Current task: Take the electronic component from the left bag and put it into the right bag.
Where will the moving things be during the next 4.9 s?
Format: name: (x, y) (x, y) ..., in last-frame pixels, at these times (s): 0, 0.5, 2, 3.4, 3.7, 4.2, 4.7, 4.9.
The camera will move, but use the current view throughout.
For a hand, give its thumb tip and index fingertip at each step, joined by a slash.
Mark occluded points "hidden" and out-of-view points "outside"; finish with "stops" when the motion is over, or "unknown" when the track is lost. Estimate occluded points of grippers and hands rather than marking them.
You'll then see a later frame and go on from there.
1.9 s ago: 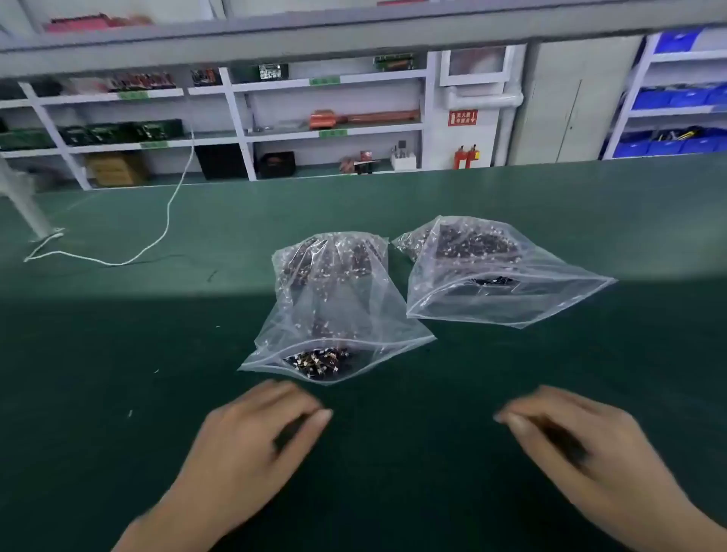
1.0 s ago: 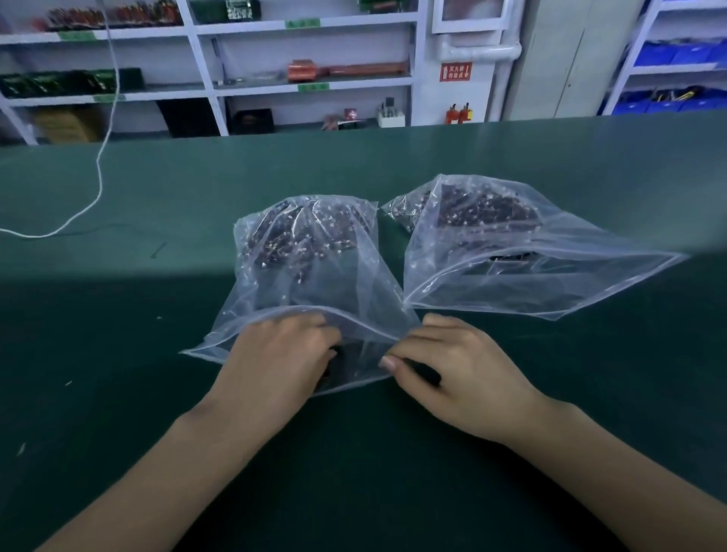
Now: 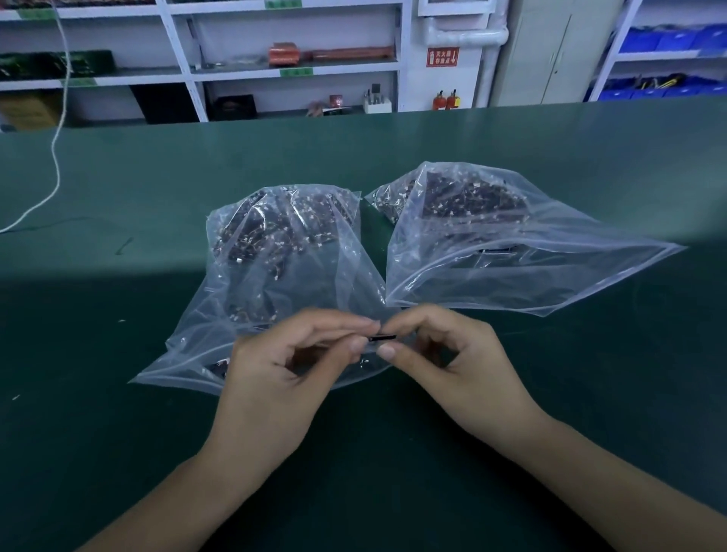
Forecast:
small black circuit strip with wires: (378, 338) (373, 338) (403, 324) (435, 290) stops
small black circuit strip with wires: hidden hidden hidden hidden hidden (342, 336) (384, 349) (379, 342)
left hand: (358, 341)/(365, 320) (363, 351)/(361, 342) (361, 349)/(348, 352) (337, 352)/(313, 343) (306, 355)/(306, 344) (311, 334)/(330, 339) (358, 351)/(370, 341) (353, 348)/(364, 331)
right hand: (387, 351)/(384, 338) (386, 348)/(391, 341) (404, 335)/(411, 331) (425, 321)/(424, 321) (421, 324)/(419, 326) (420, 328)/(416, 326) (392, 349)/(389, 339) (399, 338)/(400, 331)

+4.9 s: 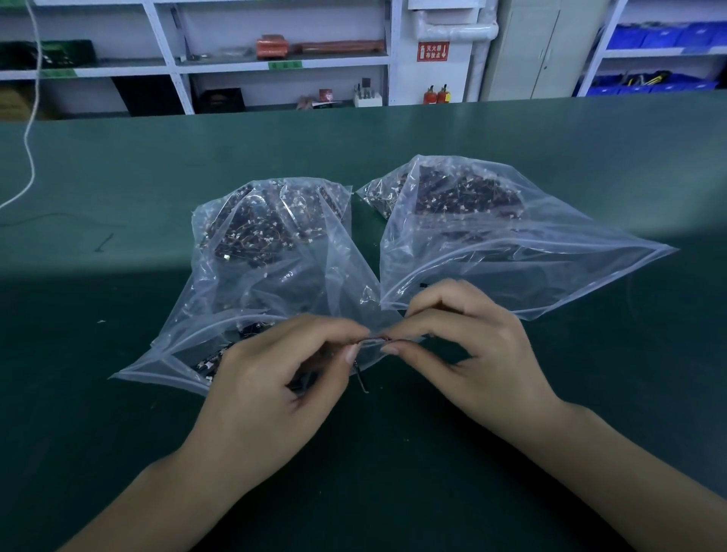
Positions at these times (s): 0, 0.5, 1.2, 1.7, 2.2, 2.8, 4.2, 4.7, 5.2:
small black circuit strip with wires: (373, 340) (372, 347) (374, 350) (375, 351) (374, 356) (451, 287) hidden hidden hidden
small black circuit strip with wires: (360, 379) (360, 379) (360, 379) (360, 379) (360, 379) (360, 379) (368, 348) (369, 348) (370, 355)
left hand: (345, 347)/(357, 329) (352, 352)/(357, 340) (354, 355)/(354, 348) (356, 354)/(354, 349) (360, 355)/(358, 345) (341, 346)/(347, 345) (359, 352)/(352, 344) (355, 350)/(346, 350) (359, 355)/(350, 356)
right hand: (393, 335)/(394, 329) (389, 344)/(388, 334) (386, 349)/(399, 349) (386, 350)/(396, 347) (385, 353)/(397, 350) (468, 286)/(465, 284) (395, 336)/(392, 337) (391, 341)/(396, 343) (390, 348)/(396, 348)

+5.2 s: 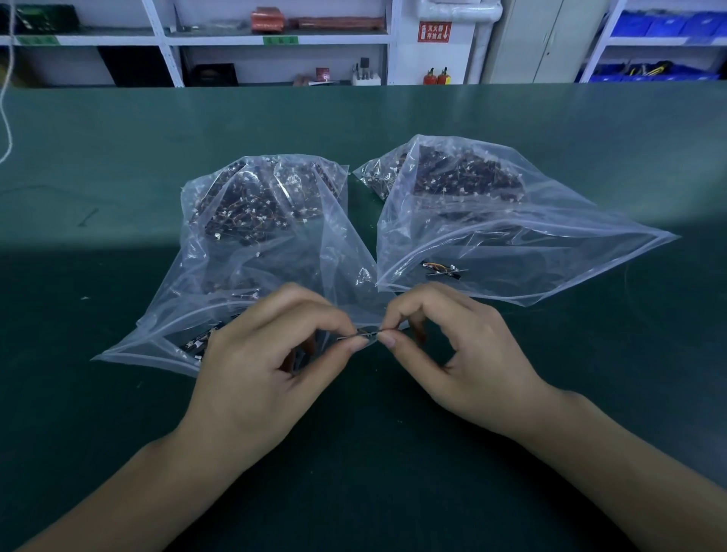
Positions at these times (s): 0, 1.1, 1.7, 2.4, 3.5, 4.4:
small black circuit strip with wires: (366, 335) (448, 255) (450, 273) hidden hidden hidden
small black circuit strip with wires: hidden hidden hidden (306, 335) (374, 333) (371, 327)
left hand: (353, 335)/(344, 336) (321, 310)/(278, 369) (318, 341)/(307, 326) (309, 358)/(317, 340) (352, 337)/(342, 339) (344, 333)/(343, 325)
right hand: (385, 329)/(391, 329) (462, 263)/(471, 270) (471, 268)/(458, 264) (432, 302)/(415, 307) (376, 337)/(381, 323) (386, 324)/(392, 323)

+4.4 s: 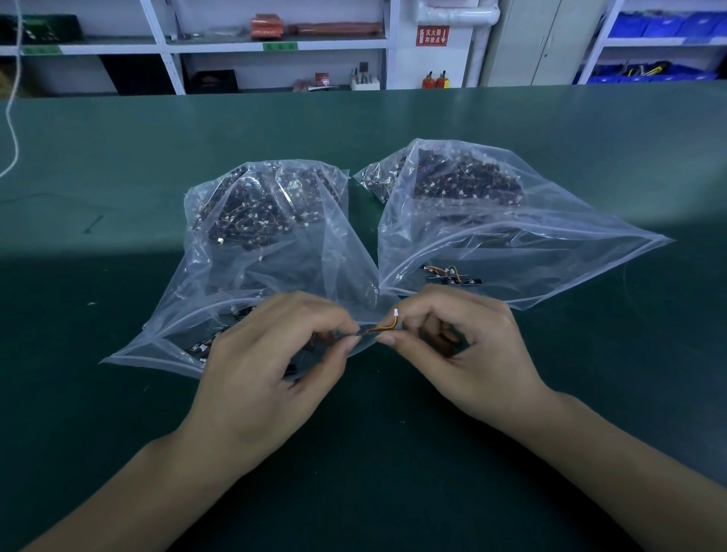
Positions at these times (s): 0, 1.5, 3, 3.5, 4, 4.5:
small black circuit strip with wires: (373, 329) (451, 278) hidden hidden hidden hidden
left hand: (346, 335)/(345, 327) (313, 337)/(299, 332) (360, 340)/(368, 325) (352, 333)/(333, 326) (345, 327)/(338, 320) (345, 328)/(341, 331)
right hand: (387, 326)/(393, 325) (472, 269)/(464, 244) (382, 332)/(377, 333) (393, 322)/(387, 324) (385, 332)/(385, 325) (386, 330)/(393, 330)

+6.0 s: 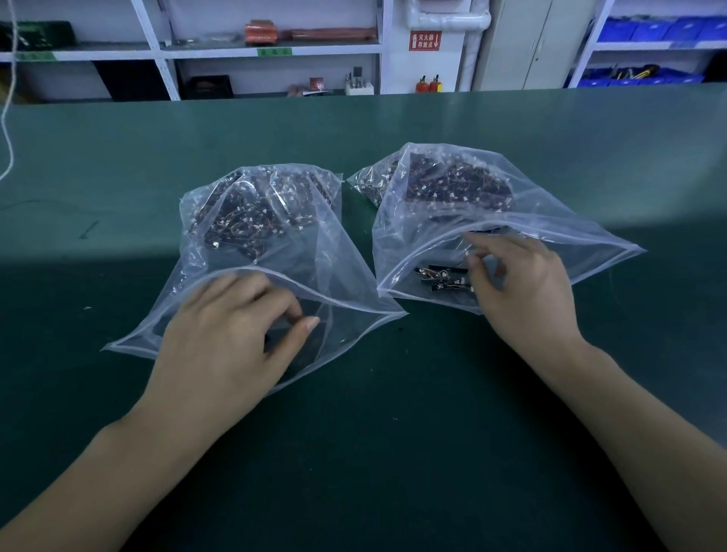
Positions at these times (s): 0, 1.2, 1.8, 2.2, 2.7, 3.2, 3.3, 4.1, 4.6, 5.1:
small black circuit strip with wires: hidden hidden hidden (308, 329) (346, 337) (373, 342) (366, 337) (364, 329) stops
left hand: (309, 320)/(287, 326) (302, 338)/(302, 334) (308, 348)/(304, 314) (304, 330)/(310, 327) (344, 334)/(340, 327) (356, 346)/(355, 330) (355, 342)/(355, 321) (343, 332)/(345, 324) (341, 327)/(341, 321) (341, 333)/(342, 331)
right hand: (479, 261)/(468, 238) (434, 282)/(416, 277) (434, 285)/(414, 287) (430, 286)/(410, 290) (411, 302)/(390, 298) (366, 344)/(370, 328) (369, 340)/(373, 328) (366, 348)/(372, 324) (382, 321)/(388, 318) (382, 317)/(386, 319)

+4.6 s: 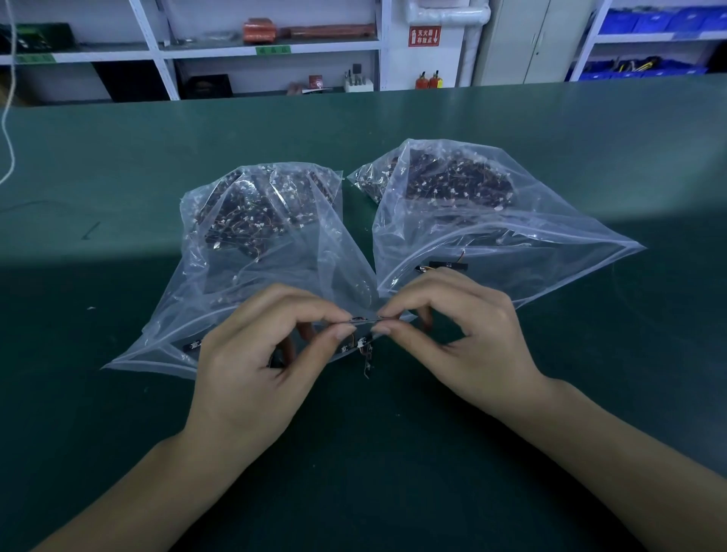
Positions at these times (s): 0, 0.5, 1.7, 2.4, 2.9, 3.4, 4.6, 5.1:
small black circuit strip with wires: (365, 321) (365, 324) (446, 272) hidden hidden hidden hidden hidden
small black circuit strip with wires: (359, 345) (359, 345) (356, 343) (356, 344) (352, 346) (378, 330) (365, 329) (368, 329)
left hand: (342, 324)/(342, 318) (342, 330)/(343, 329) (362, 355)/(324, 355) (341, 335)/(331, 345) (362, 348)/(358, 344) (359, 341)/(359, 329) (347, 330)/(345, 326) (344, 331)/(342, 327)
right hand: (383, 317)/(389, 315) (383, 314)/(387, 316) (462, 264)/(462, 244) (402, 297)/(429, 331) (396, 303)/(419, 335) (410, 319)/(382, 304) (382, 326)/(380, 311) (384, 327)/(391, 327)

